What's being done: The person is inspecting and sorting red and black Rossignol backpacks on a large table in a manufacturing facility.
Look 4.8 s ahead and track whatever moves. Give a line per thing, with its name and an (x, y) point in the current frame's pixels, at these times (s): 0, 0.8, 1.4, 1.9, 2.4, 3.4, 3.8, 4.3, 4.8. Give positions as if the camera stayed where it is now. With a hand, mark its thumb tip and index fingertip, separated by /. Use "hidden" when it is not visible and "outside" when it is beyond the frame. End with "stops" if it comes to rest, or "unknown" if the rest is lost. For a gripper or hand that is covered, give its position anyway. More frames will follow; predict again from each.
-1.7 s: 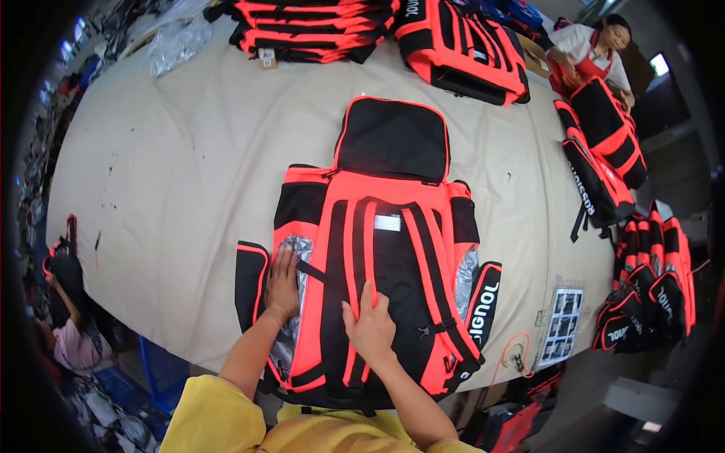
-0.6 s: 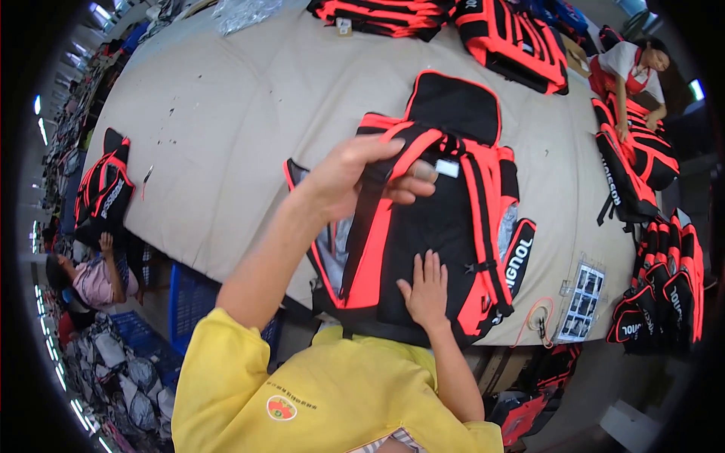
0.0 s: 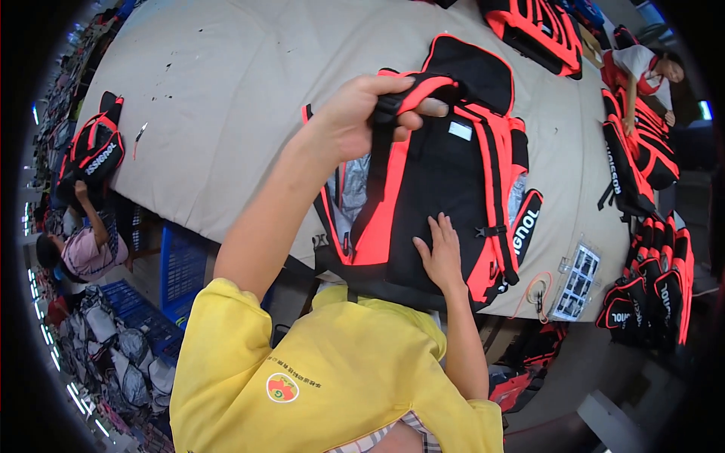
red and black Rossignol backpack: (436, 187) (440, 177) (451, 179) (447, 174) (448, 172) (451, 182) (446, 180) (476, 204) (461, 204)
left hand: (405, 76)/(426, 90) (337, 185)/(353, 187) (407, 173)/(414, 171) (425, 145)/(422, 113) (419, 123)/(412, 97) (434, 121)/(414, 92) (443, 261)/(441, 259) (509, 143)/(511, 149) (501, 137)/(495, 145)
right hand: (418, 238)/(435, 218) (435, 230)/(453, 215) (476, 248)/(496, 226) (513, 157)/(495, 163) (520, 161)/(493, 165) (529, 170)/(503, 167) (434, 278)/(449, 259) (424, 311)/(430, 299) (483, 302)/(486, 301)

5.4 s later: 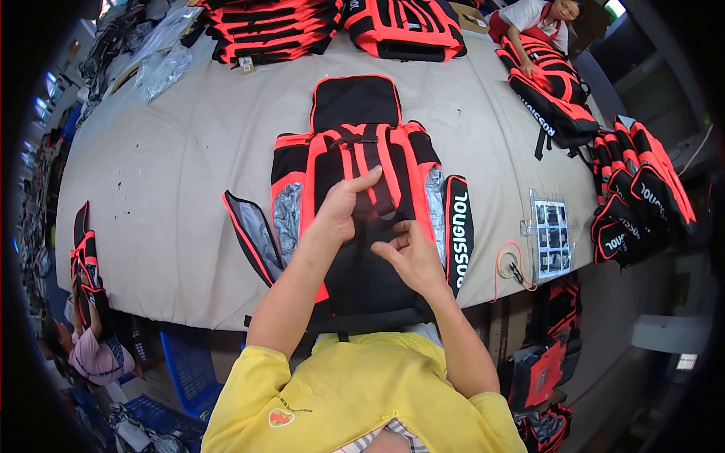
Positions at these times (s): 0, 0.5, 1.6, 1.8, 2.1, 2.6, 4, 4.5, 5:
red and black Rossignol backpack: (359, 215) (360, 224) (377, 230) (376, 228) (351, 230) (351, 235) (376, 239) (391, 239) (466, 269)
left hand: (377, 168)/(385, 174) (390, 185)/(391, 187) (362, 175)/(370, 198) (342, 166)/(353, 189) (298, 142)/(312, 159) (278, 313)/(302, 325) (324, 301)/(329, 287) (387, 327)/(392, 321) (467, 368)/(487, 331)
right hand: (376, 245)/(394, 233) (393, 250)/(406, 268) (361, 294)/(362, 305) (332, 310)/(342, 318) (332, 334)/(345, 320) (429, 305)/(431, 302) (440, 330)/(442, 320) (430, 325)/(441, 315) (514, 359)/(473, 350)

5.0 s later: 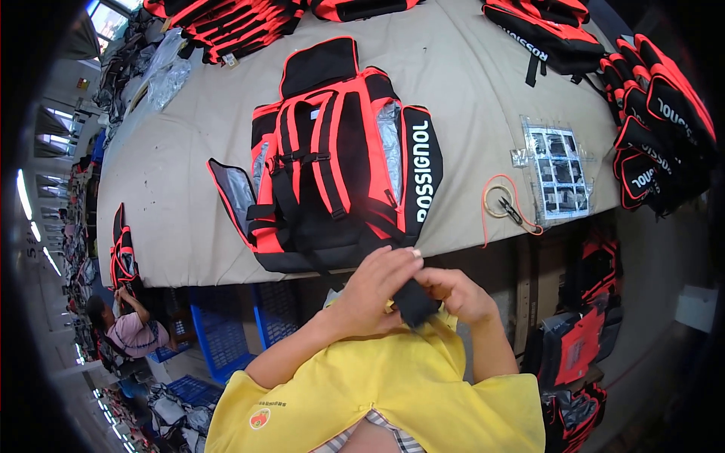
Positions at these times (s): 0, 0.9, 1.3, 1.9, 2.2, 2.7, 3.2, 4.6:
red and black Rossignol backpack: (331, 168) (334, 167) (332, 163) (327, 158) (328, 159) (322, 162) (308, 154) (228, 122)
left hand: (412, 314)/(422, 264) (320, 237)/(325, 237) (325, 238)/(329, 239) (308, 227)/(282, 213) (311, 219)/(291, 207) (274, 271)/(254, 248) (279, 200)/(269, 197) (338, 243)/(349, 243)
right hand: (448, 302)/(405, 287) (411, 388)/(384, 377) outside (415, 213)/(428, 190) (417, 207)/(426, 189) (415, 241)/(419, 209) (386, 181)/(404, 169) (196, 135)/(214, 113)

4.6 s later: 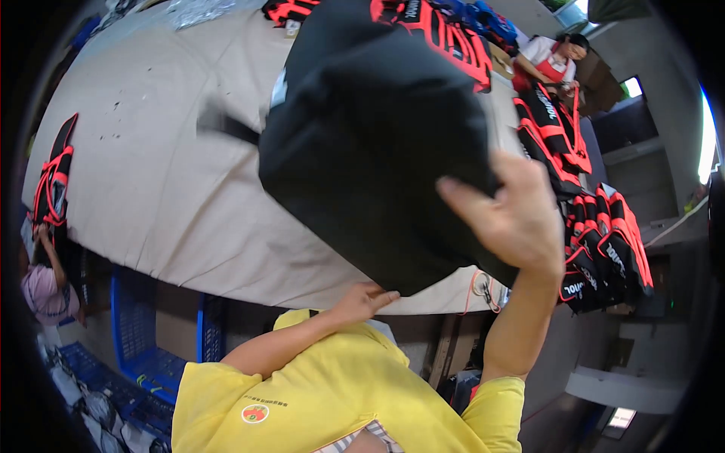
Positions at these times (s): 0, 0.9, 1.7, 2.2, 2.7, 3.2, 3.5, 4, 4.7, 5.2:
red and black Rossignol backpack: (379, 142) (382, 184) (386, 185) (385, 186) (389, 186) (395, 185) (391, 178) (393, 181) (397, 184) (408, 194)
left hand: (395, 297)/(394, 296) (339, 216)/(338, 197) (328, 217)/(331, 197) (336, 218)/(337, 197) (327, 224)/(338, 199) (342, 207)/(335, 191) (350, 204)/(338, 209) (363, 205)/(358, 209) (364, 208)/(362, 212) (355, 215)/(354, 213)
right hand: (448, 188)/(460, 172) (374, 230)/(380, 222) (370, 238)/(379, 222) (367, 222)/(380, 213) (367, 221)/(381, 208) (361, 225)/(378, 210) (347, 232)/(364, 200) (328, 252)/(342, 226) (360, 299)/(364, 293) (474, 267)/(498, 250)

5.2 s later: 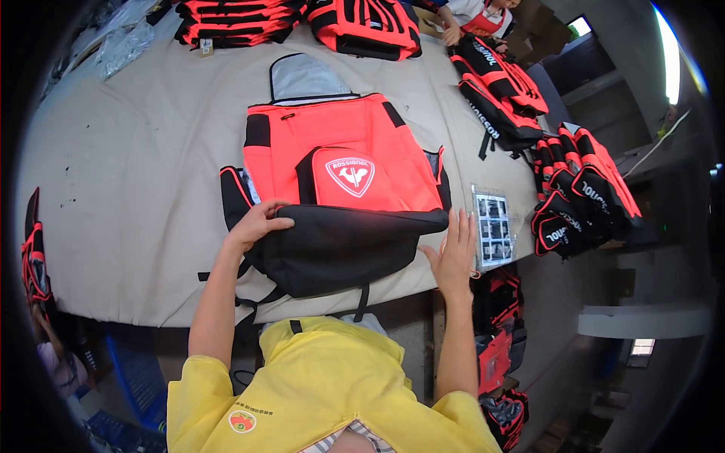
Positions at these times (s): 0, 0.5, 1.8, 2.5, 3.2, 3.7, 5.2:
red and black Rossignol backpack: (338, 181) (340, 189) (334, 189) (336, 208) (340, 193) (337, 179) (333, 176)
left hand: (290, 217)/(291, 216) (311, 311)/(314, 295) (308, 264)/(288, 245) (295, 262)/(292, 240) (293, 263)/(289, 242) (306, 227)/(302, 211) (338, 254)/(340, 242)
right hand: (429, 239)/(449, 214) (412, 273)/(411, 258) (394, 263)/(401, 255) (399, 293)/(393, 290) (392, 297)/(380, 292) (339, 194)/(345, 176) (327, 283)/(323, 267)

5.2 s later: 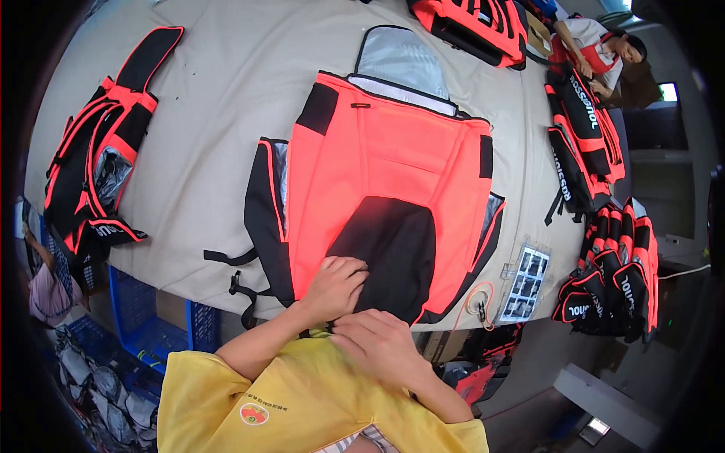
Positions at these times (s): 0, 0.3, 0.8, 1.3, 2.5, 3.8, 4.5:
red and black Rossignol backpack: (383, 204) (382, 202) (374, 200) (375, 201) (381, 185) (370, 197) (372, 198)
left hand: (361, 286)/(367, 275) (359, 279)/(364, 263) (335, 247)/(329, 244) (322, 226)/(320, 225) (391, 234)/(392, 211) (344, 172)/(337, 144) (340, 170)/(332, 141)
right hand: (339, 341)/(340, 323) outside (374, 373)/(351, 362) (366, 289)/(378, 276) (395, 203)/(401, 193) (368, 121)/(383, 124) (385, 188)/(402, 163)

